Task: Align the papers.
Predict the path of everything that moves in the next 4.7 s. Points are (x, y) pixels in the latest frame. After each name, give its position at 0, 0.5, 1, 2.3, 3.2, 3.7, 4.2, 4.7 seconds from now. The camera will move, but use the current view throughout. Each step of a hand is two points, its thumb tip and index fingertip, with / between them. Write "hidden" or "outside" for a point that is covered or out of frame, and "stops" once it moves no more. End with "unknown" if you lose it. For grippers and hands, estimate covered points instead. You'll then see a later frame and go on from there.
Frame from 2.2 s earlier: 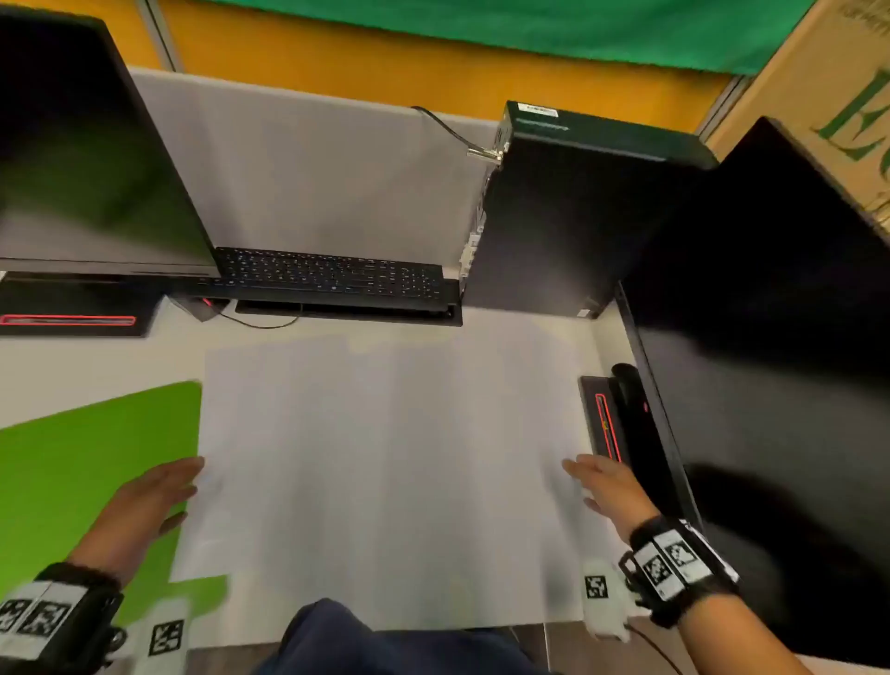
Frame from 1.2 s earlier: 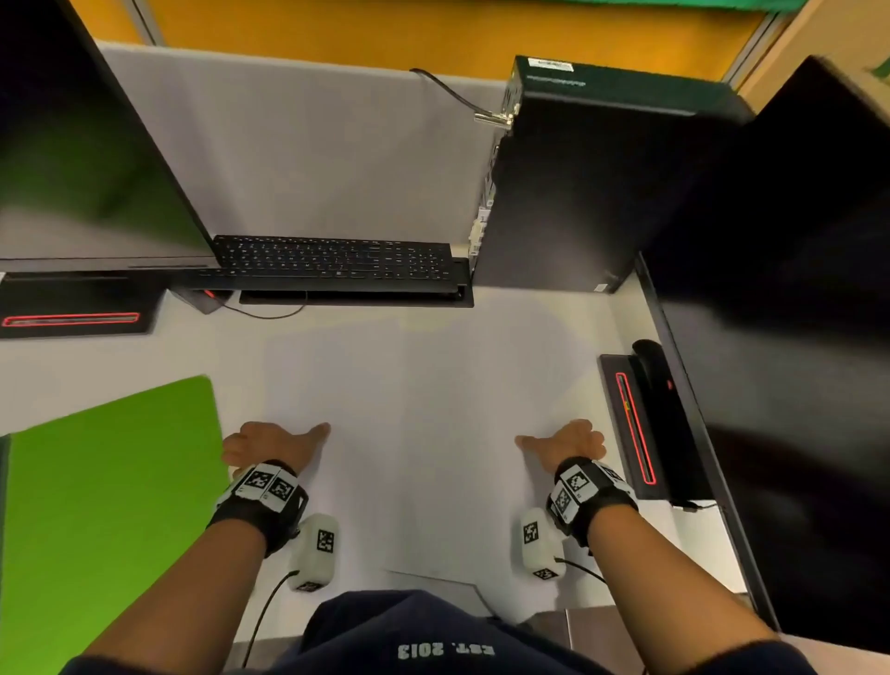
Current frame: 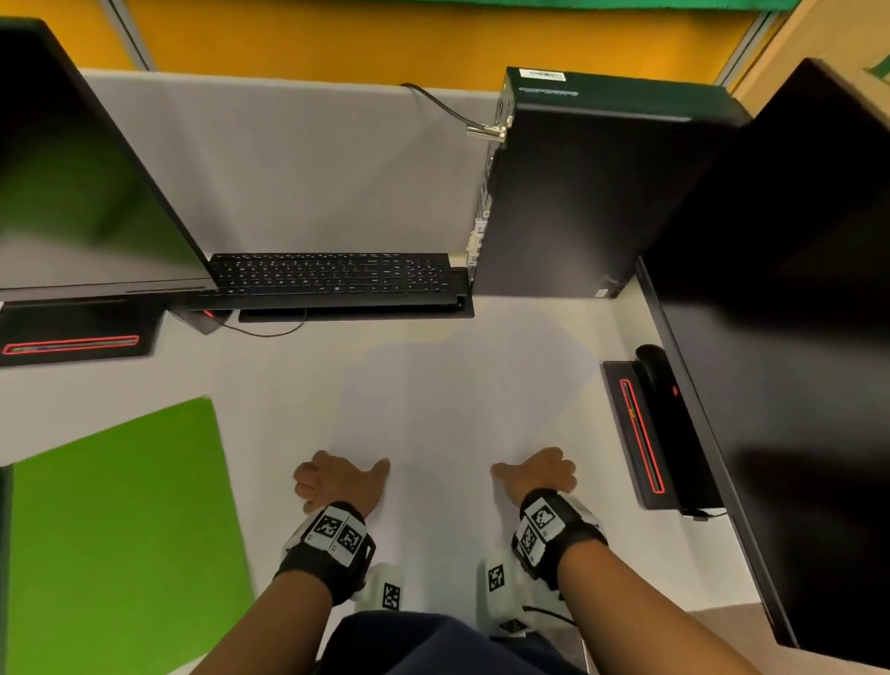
stack of white papers: (445, 452) (449, 448) (447, 446) (460, 450) (444, 459) (448, 456) (460, 456) (466, 456)
left hand: (386, 462)/(318, 464) (378, 423)/(322, 416) (401, 454)/(344, 423) (367, 421)/(357, 427) (406, 434)/(352, 436) (419, 428)/(374, 440) (418, 447)/(380, 426) (426, 448)/(400, 425)
right hand: (498, 469)/(551, 462) (527, 396)/(546, 407) (508, 419)/(525, 405) (581, 291)/(569, 290) (495, 446)/(550, 442) (506, 457)/(546, 452) (506, 474)/(568, 465) (501, 472)/(569, 462)

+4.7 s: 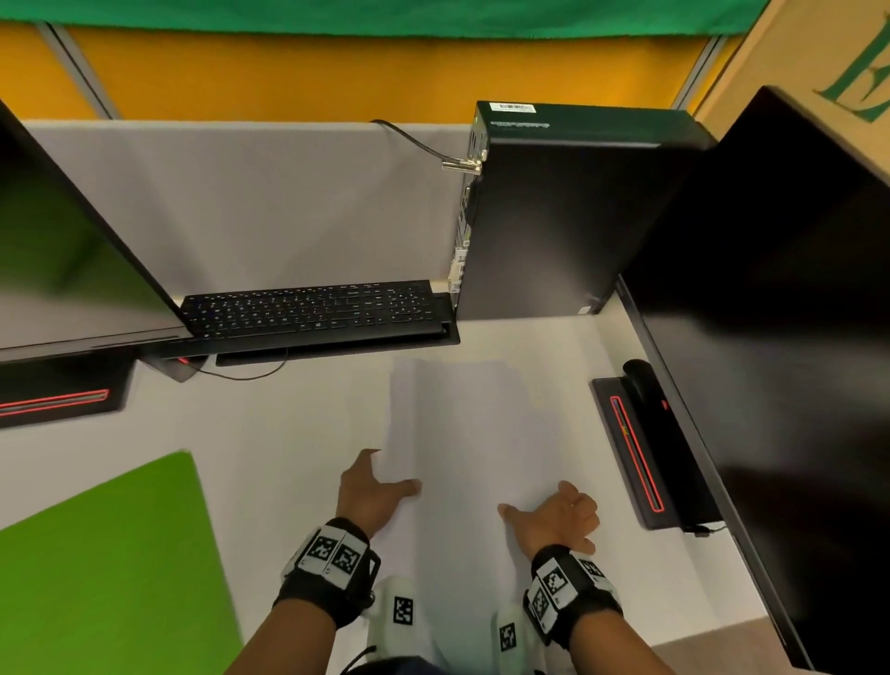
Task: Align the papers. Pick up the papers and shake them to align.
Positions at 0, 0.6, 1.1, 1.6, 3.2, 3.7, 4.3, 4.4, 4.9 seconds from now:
stack of white papers: (463, 490) (465, 490) (456, 497) (461, 497) (463, 430) (462, 343) (437, 410) (436, 416) (431, 446)
left hand: (422, 488)/(392, 464) (433, 491)/(389, 474) (412, 492)/(384, 472) (423, 503)/(410, 487) (371, 450)/(350, 425) (339, 426)/(317, 395) (373, 473)/(354, 422) (370, 467)/(347, 422) (361, 485)/(342, 432)
right hand: (500, 504)/(567, 486) (504, 509)/(565, 499) (506, 507)/(559, 492) (510, 514)/(560, 502) (513, 435)/(527, 458) (518, 422)/(563, 457) (504, 455)/(523, 473) (501, 454)/(507, 438) (495, 462)/(530, 411)

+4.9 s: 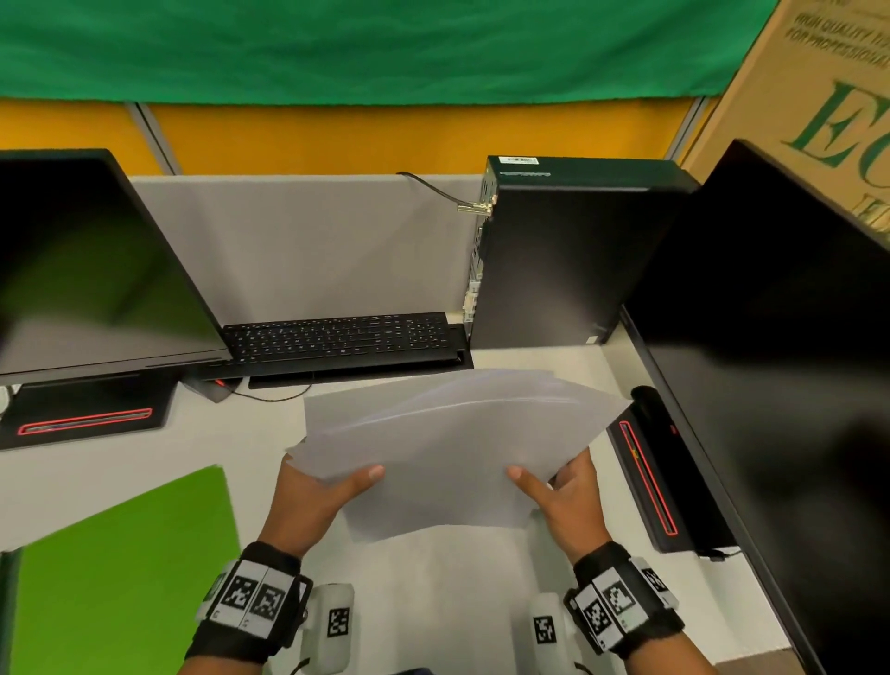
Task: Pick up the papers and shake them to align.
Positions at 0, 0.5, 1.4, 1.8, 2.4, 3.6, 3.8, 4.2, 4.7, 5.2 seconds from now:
stack of white papers: (448, 452) (449, 476) (459, 488) (449, 472) (460, 473) (465, 418) (466, 430) (425, 408) (453, 435) (439, 455)
left hand: (385, 483)/(368, 436) (374, 491)/(365, 453) (378, 489)/(386, 460) (371, 472)/(376, 445) (371, 474)/(379, 448) (398, 437)/(398, 413) (401, 448)/(405, 428) (342, 401)/(343, 368) (399, 457)/(390, 433) (364, 445)/(363, 412)
right hand: (507, 471)/(538, 424) (518, 475)/(527, 461) (623, 477)/(603, 469) (573, 476)/(561, 463) (673, 458)/(655, 456) (522, 452)/(522, 421) (515, 457)/(524, 419) (508, 477)/(497, 453) (482, 484)/(498, 445) (496, 442)/(526, 415)

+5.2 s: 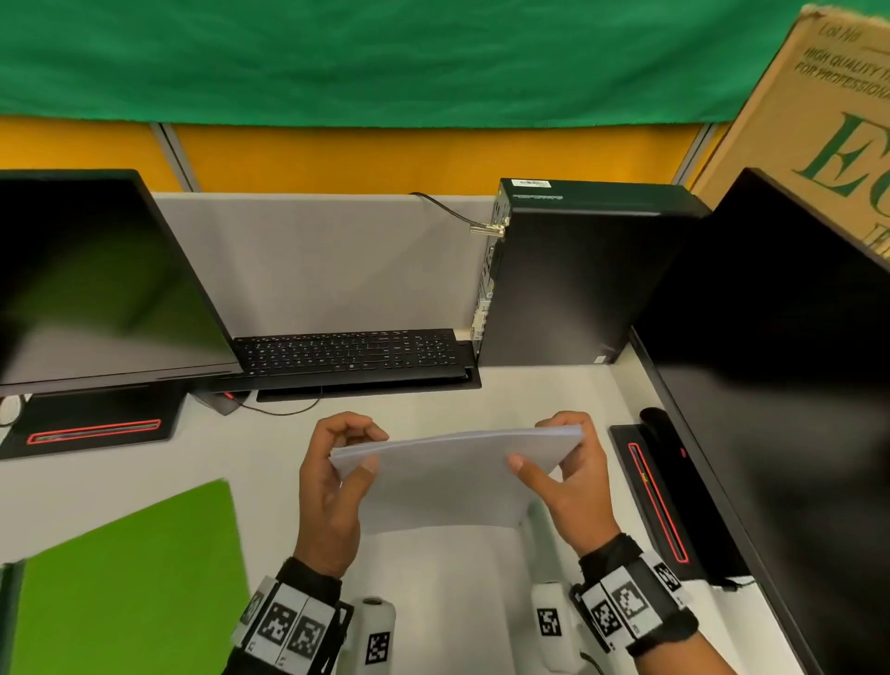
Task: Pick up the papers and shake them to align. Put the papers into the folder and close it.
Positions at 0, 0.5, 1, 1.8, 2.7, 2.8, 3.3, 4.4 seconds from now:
stack of white papers: (451, 477) (454, 468) (457, 471) (461, 472) (390, 450) (307, 464) (123, 646) (124, 674)
green folder: (125, 592) (125, 592) (125, 592) (125, 592) (125, 592) (125, 592) (125, 592) outside
left hand: (377, 466)/(376, 432) (403, 455)/(384, 432) (357, 430)/(383, 459) (397, 468)/(389, 455) (323, 498)/(312, 464) (238, 517)/(222, 477) outside outside
right hand: (507, 465)/(538, 438) (511, 462)/(526, 427) (564, 424)/(553, 453) (541, 441)/(541, 439) (452, 488)/(455, 451) (376, 495)/(372, 449) (206, 619)/(211, 579) (196, 649)/(216, 598)

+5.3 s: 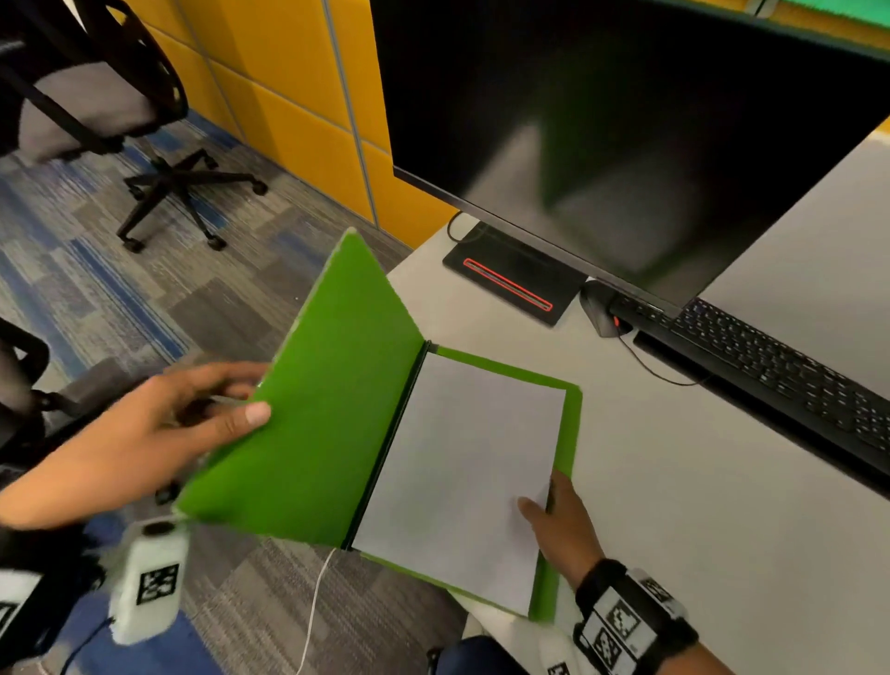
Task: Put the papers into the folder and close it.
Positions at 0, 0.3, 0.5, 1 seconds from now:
green folder: (382, 445) (477, 470) (475, 473) (482, 474)
left hand: (258, 414)/(282, 369) (400, 455)/(402, 445) (385, 440)/(374, 432) (399, 437)/(401, 458)
right hand: (520, 500)/(532, 470) (597, 501)/(590, 493) (605, 507)/(599, 503) (565, 501)/(562, 501)

